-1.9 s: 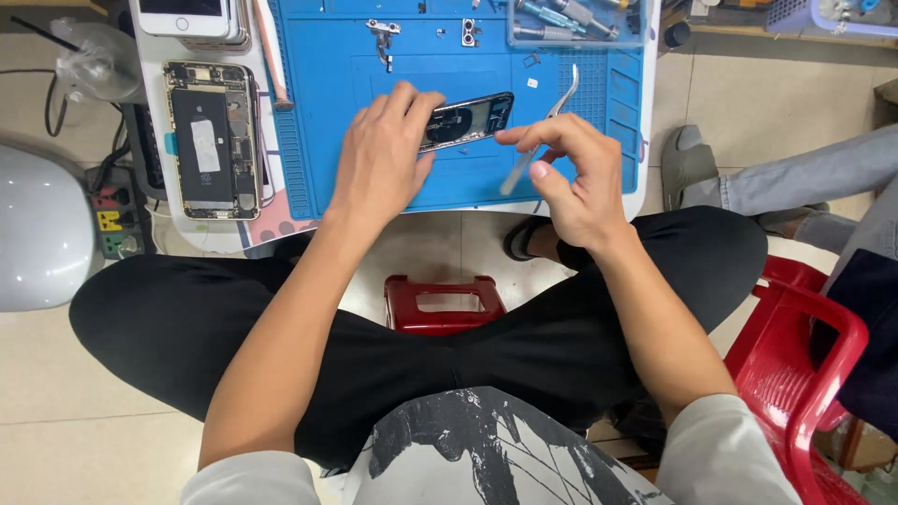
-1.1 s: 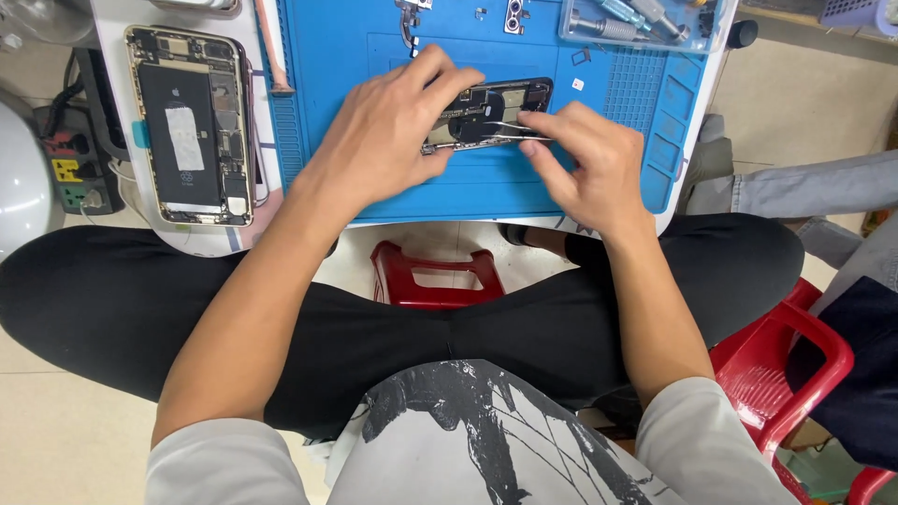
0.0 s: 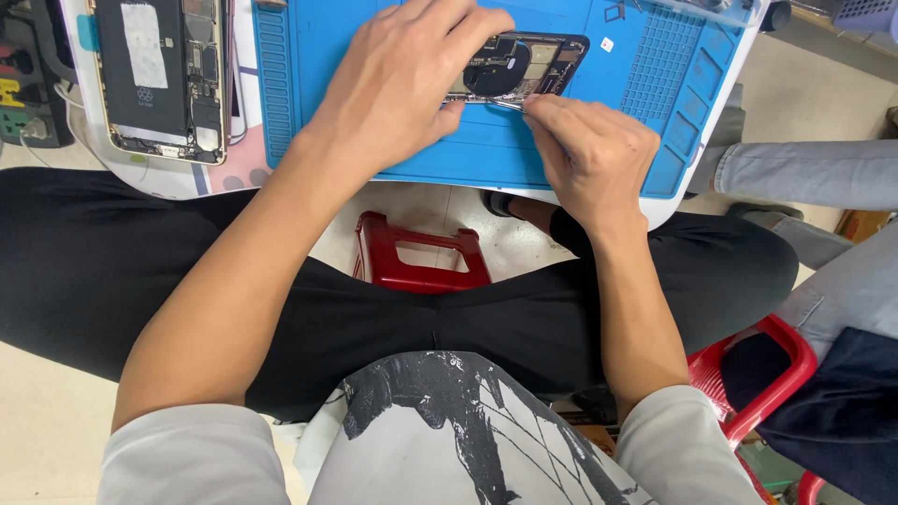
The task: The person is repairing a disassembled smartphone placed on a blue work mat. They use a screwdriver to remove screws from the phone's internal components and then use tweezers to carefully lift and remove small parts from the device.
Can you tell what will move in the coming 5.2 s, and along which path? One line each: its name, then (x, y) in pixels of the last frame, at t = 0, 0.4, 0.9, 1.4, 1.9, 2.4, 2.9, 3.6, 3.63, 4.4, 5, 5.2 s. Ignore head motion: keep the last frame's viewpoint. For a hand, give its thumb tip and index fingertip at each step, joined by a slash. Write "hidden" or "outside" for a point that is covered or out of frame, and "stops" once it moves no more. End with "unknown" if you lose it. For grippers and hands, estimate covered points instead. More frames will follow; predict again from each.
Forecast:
curved metal tweezers: (528, 107) (550, 109) (543, 105) (560, 99) (541, 122) (559, 107) (549, 111) stops
small silver metal strip: hidden hidden hidden hidden (518, 117) (474, 134) stops
left hand: (455, 101)/(495, 31) (455, 92)/(494, 29) (456, 94)/(500, 9) unknown
right hand: (535, 104)/(529, 107) (554, 110)/(548, 112) (548, 107)/(541, 105) (568, 99)/(559, 101) (550, 118)/(540, 122) (562, 110)/(555, 107) stops

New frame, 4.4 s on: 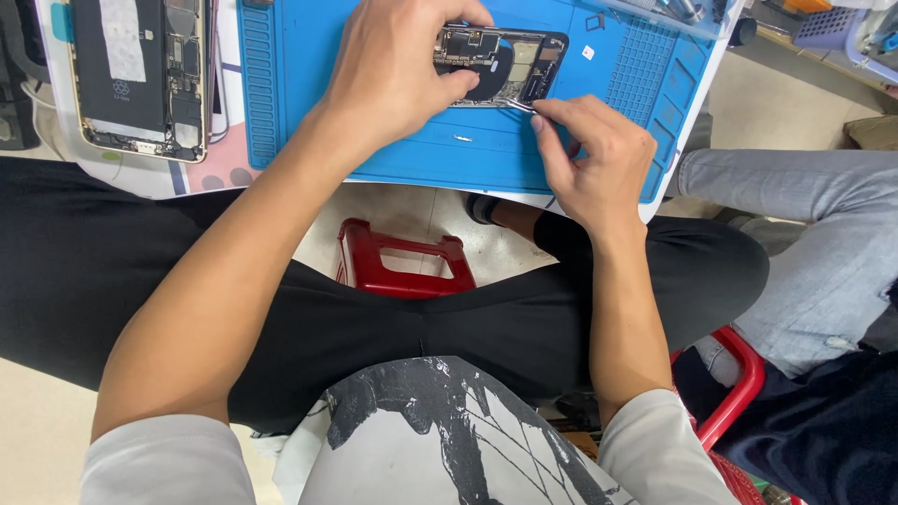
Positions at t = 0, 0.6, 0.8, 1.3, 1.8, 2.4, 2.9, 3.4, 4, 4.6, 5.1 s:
opened black smartphone chassis with charging coil: (483, 66) (482, 65) (481, 64) (482, 63) (485, 70) (494, 86) (493, 88) (490, 84) (489, 82) (485, 77) (486, 75)
curved metal tweezers: (536, 111) (536, 111) (536, 110) (536, 110) (537, 113) (539, 116) (537, 117) (537, 115) (536, 115) (500, 141) (503, 140)
left hand: (477, 75)/(478, 23) (480, 68)/(477, 22) (474, 66)/(477, 19) (478, 80)/(477, 20) (481, 82)/(479, 27) (480, 91)/(485, 56) (471, 97)/(483, 65) (444, 69)/(483, 60) (439, 67)/(480, 57) (431, 77)/(475, 43) (430, 76)/(476, 40)
right hand: (543, 112)/(534, 110) (542, 115)/(536, 109) (542, 114)/(536, 108) (542, 115)/(536, 109) (544, 114)/(539, 110) (547, 115)/(539, 114) (542, 117)/(535, 115) (543, 117)/(536, 113) (542, 116)/(536, 114) (503, 140)/(498, 140) (508, 136)/(501, 141)

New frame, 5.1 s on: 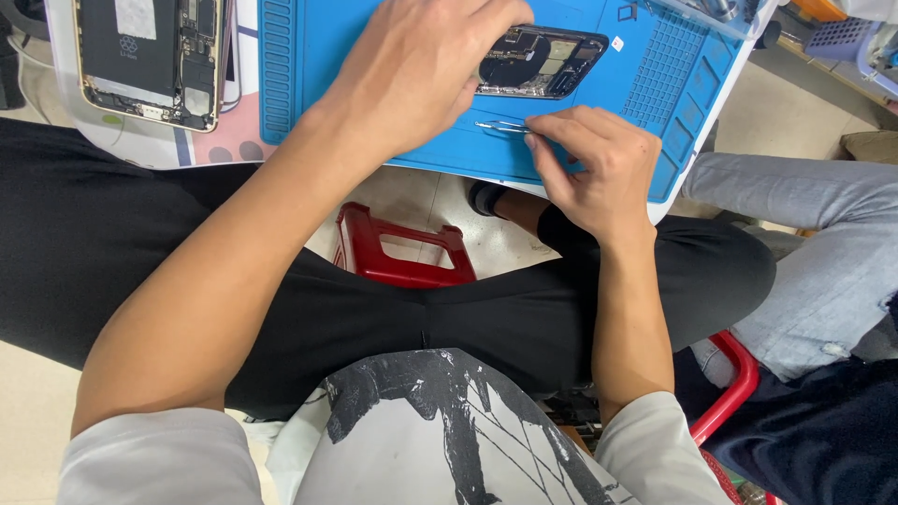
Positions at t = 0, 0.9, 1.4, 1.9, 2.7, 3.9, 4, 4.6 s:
opened black smartphone chassis with charging coil: (516, 59) (522, 69) (520, 69) (521, 68) (520, 67) (526, 78) (527, 78) (515, 66)
curved metal tweezers: (528, 129) (541, 94) (540, 93) (545, 93) (568, 97) (712, 72) (708, 72) (698, 44)
left hand: (456, 57)/(511, 21) (463, 54)/(503, 50) (468, 52)/(505, 46) (460, 50)/(506, 46) (474, 52)/(509, 41) (475, 44)/(504, 54) (478, 43)/(504, 55) (476, 65)/(504, 34)
right hand: (533, 125)/(526, 129) (551, 90)/(545, 94) (550, 90)/(547, 92) (556, 89)/(550, 93) (580, 94)/(570, 95) (713, 74)/(705, 65) (709, 70)/(696, 62) (701, 49)/(695, 35)

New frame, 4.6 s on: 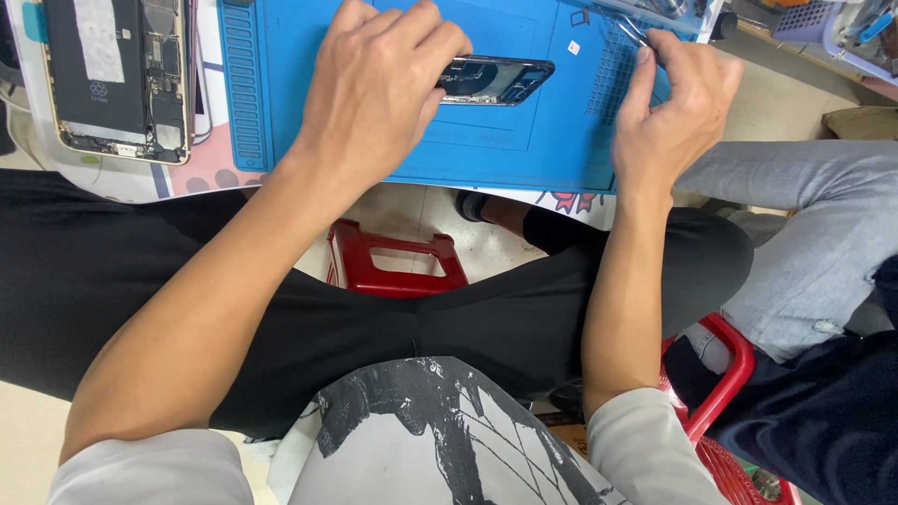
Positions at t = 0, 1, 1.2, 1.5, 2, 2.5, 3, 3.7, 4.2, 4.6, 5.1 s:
curved metal tweezers: (647, 45) (564, 105) (563, 101) (555, 100) (549, 105) (574, 102) (553, 99) (547, 99) (543, 102) (562, 109) (535, 128)
left hand: (438, 81)/(459, 51) (489, 72)/(480, 68) (496, 82)/(500, 68) (499, 91)/(504, 81) (494, 96)/(497, 88) (497, 82)/(498, 78) (491, 73)/(497, 74) (487, 67)/(495, 82) (488, 73)/(495, 84) (483, 95)/(493, 74) (463, 75)/(486, 36)
right hand: (650, 50)/(644, 37) (573, 105)/(560, 102) (571, 103)/(560, 98) (563, 100)/(551, 96) (556, 105)/(544, 102) (578, 105)/(566, 97) (559, 99)/(549, 95) (551, 100)/(539, 94) (547, 103)/(537, 101) (566, 102)/(550, 105) (539, 120)/(524, 128)

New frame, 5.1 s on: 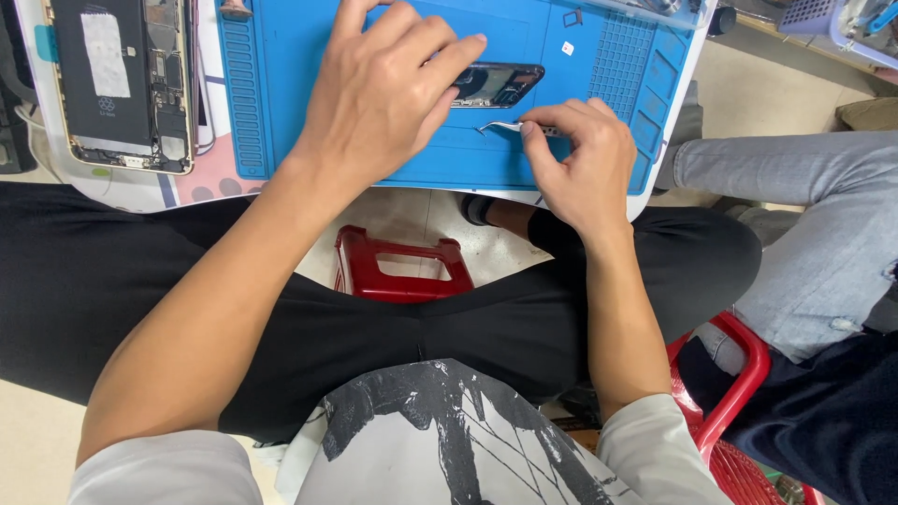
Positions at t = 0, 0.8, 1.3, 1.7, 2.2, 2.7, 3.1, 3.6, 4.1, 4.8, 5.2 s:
opened black smartphone chassis with charging coil: (469, 84) (462, 67) (461, 66) (458, 60) (458, 61) (457, 61) (461, 65) stops
curved metal tweezers: (530, 128) (524, 134) (529, 127) (515, 133) (519, 132) (526, 128) (519, 128) stops
left hand: (456, 78)/(476, 39) (448, 91)/(456, 89) (445, 92)/(450, 90) (455, 89)/(460, 86) (457, 89)/(459, 87) (455, 88)/(457, 86) (448, 85)/(452, 90) (453, 87)/(455, 85) (465, 111)/(460, 99) (475, 128)/(454, 118) (467, 111)/(450, 123)
right hand: (534, 120)/(519, 128) (529, 127)/(522, 129) (532, 120)/(525, 122) (522, 122)/(521, 128) (522, 122)/(522, 125) (526, 120)/(525, 121) (525, 117)/(522, 123) (520, 127)/(519, 129) stops

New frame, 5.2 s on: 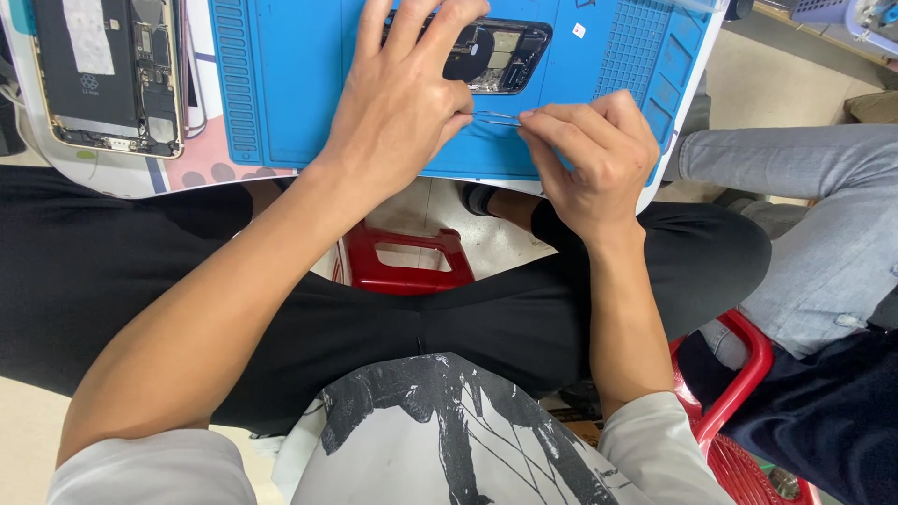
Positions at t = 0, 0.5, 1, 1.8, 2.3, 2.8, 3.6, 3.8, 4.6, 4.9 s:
opened black smartphone chassis with charging coil: (470, 52) (470, 54) (467, 51) (468, 53) (474, 61) (479, 74) (471, 81) (471, 73) (460, 52) (461, 56)
curved metal tweezers: (522, 122) (511, 120) (528, 95) (514, 106) (648, 77) (604, 77) (580, 95) (587, 84) (484, 92) (481, 93)
tiny metal clip: (474, 114) (474, 115) (496, 84) hidden hidden hidden hidden hidden hidden hidden
left hand: (474, 99)/(455, 111) (475, 103)/(459, 104) (456, 92)/(483, 42) (458, 77)/(459, 80) (454, 70)/(450, 92) (474, 72)/(463, 93) (415, 82)/(448, 54) (416, 84)/(446, 47) (420, 84)/(443, 13) (417, 81)/(445, 15)
right hand: (523, 113)/(526, 118) (519, 111)/(518, 119) (553, 91)/(535, 94) (546, 97)/(520, 107) (644, 82)/(659, 37) (572, 71)/(583, 35) (552, 74)/(547, 69) (553, 89)/(563, 48) (497, 90)/(483, 85) (495, 90)/(481, 87)

